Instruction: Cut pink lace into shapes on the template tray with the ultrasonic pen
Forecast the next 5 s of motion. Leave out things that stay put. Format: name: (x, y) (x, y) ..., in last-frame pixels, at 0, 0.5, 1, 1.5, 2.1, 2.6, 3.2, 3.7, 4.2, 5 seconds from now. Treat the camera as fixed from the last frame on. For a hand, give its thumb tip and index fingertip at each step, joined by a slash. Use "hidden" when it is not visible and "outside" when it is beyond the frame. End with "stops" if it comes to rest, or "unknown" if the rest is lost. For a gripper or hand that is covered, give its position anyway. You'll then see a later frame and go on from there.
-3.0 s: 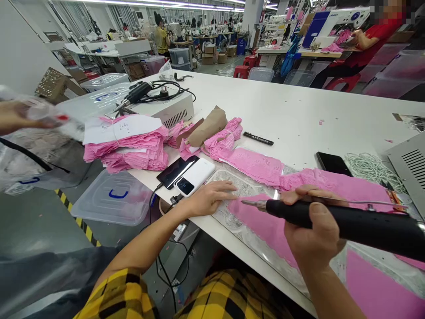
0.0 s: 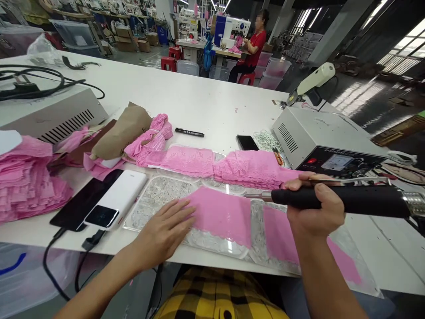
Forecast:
black ultrasonic pen: (339, 198) (355, 213) (353, 215) (350, 215) (353, 217) (348, 227) (348, 230) (346, 235) (330, 215) (303, 197)
left hand: (184, 227)/(200, 218) (233, 229)/(240, 213) (249, 236)/(252, 214) (248, 237)/(252, 217) (248, 248)/(253, 224) (241, 269)/(248, 243) (241, 269)/(247, 244) (240, 270)/(245, 245) (216, 243)/(220, 220) (200, 238)/(203, 217)
right hand: (318, 188)/(312, 182) (325, 199)/(324, 194) (329, 203)/(327, 194) (326, 204)/(325, 194) (329, 206)/(328, 198) (330, 219)/(329, 209) (337, 223)/(332, 214) (336, 232)/(330, 221) (318, 207)/(318, 198) (285, 190)/(287, 187)

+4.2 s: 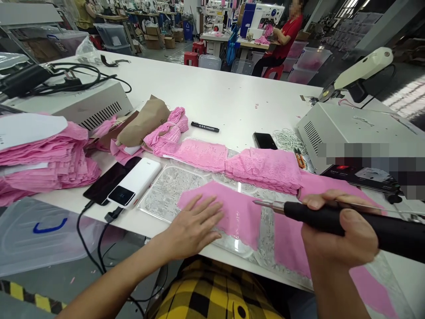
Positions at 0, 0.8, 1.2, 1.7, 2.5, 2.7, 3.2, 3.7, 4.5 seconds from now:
black ultrasonic pen: (355, 227) (322, 202) (303, 191) (293, 187) (253, 180) (249, 180) (239, 183) (224, 185) (224, 187)
left hand: (219, 235)/(226, 214) (204, 228)/(210, 209) (197, 228)/(202, 208) (193, 228)/(197, 208) (189, 231)/(190, 207) (189, 231)/(189, 208) (186, 233)/(187, 210) (183, 232)/(184, 214) (180, 229)/(183, 212)
right hand: (340, 216)/(342, 205) (301, 192)/(303, 189) (279, 180)/(280, 176) (274, 177)/(274, 174) (239, 172)/(242, 170) (235, 171)/(238, 168) (225, 175)/(230, 172) (206, 179)/(211, 174) (204, 180)/(208, 176)

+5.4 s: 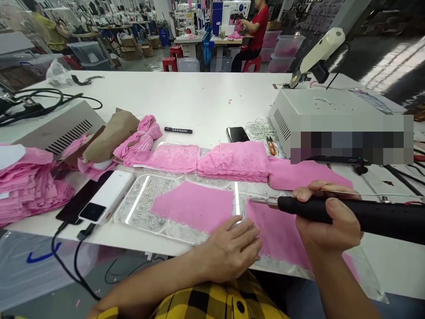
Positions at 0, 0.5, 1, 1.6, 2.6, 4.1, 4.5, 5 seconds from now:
black ultrasonic pen: (352, 214) (335, 211) (339, 215) (344, 220) (341, 239) outside outside outside
left hand: (262, 255)/(262, 242) (261, 272)/(258, 253) (262, 273)/(257, 253) (260, 277)/(257, 259) (260, 280)/(257, 261) (264, 243)/(269, 223) stops

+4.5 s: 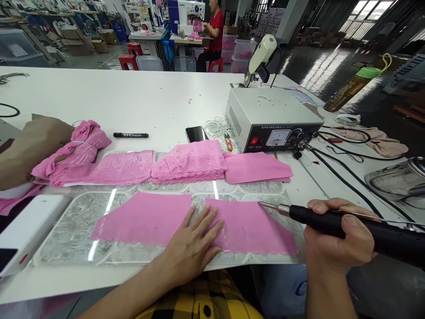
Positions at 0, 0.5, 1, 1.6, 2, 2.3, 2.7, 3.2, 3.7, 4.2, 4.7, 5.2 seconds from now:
black ultrasonic pen: (357, 232) (339, 226) (319, 221) (313, 217) outside outside (416, 262) outside outside outside outside outside
right hand: (342, 222)/(351, 217) (322, 219)/(327, 211) (308, 215)/(316, 210) (290, 207)/(292, 200) (407, 254)/(403, 242) (383, 245)/(391, 240) (372, 240)/(379, 234) (398, 249)/(401, 239) (406, 255)/(409, 245) (409, 256)/(409, 245) outside outside

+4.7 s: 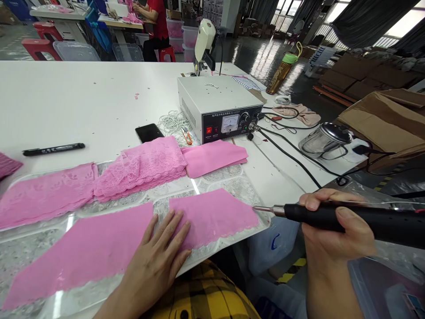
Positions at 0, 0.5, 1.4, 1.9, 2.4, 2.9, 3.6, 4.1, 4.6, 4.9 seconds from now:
pink lined lace panel: (212, 215) (212, 215) (212, 215) (210, 207) (157, 217) (117, 248) (105, 231) (41, 205) stops
sheer pink lace piece: hidden hidden hidden hidden hidden hidden hidden hidden (120, 175) (131, 174)
left hand: (185, 245)/(191, 223) (185, 246)/(191, 223) (213, 264)/(216, 252) (259, 226)/(259, 226) (94, 215)/(97, 216) (23, 303)/(25, 300) outside/(10, 268) outside (101, 192)/(121, 185) (130, 176)/(130, 181)
right hand: (338, 214)/(334, 204) (342, 216)/(338, 207) (363, 214)/(362, 209) unknown

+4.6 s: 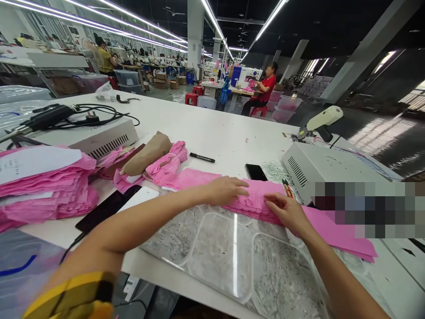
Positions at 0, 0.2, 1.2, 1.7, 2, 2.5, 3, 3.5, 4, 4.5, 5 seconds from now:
sheer pink lace piece: (252, 192) (255, 194) (223, 237) (220, 243) stops
sheer pink lace piece: hidden hidden hidden (256, 196) (256, 196) (254, 196) (262, 194) (292, 181) (319, 280) stops
left hand: (235, 195)/(247, 199) (250, 195)/(249, 198) (180, 228)/(183, 236) (225, 201)/(227, 200) (231, 192)/(230, 196) (239, 187)/(240, 191) (258, 204)/(246, 200) (279, 193)/(271, 193) (283, 286)/(276, 280) (289, 266)/(283, 265) (300, 223)/(301, 225)
right hand: (267, 199)/(264, 197) (266, 202)/(262, 198) (258, 265)/(241, 261) (238, 202)/(236, 198) (239, 199)/(237, 198) (246, 192)/(249, 202) (263, 182)/(262, 181) (332, 176)/(332, 175) outside (373, 300)/(368, 303) (360, 249)/(353, 251)

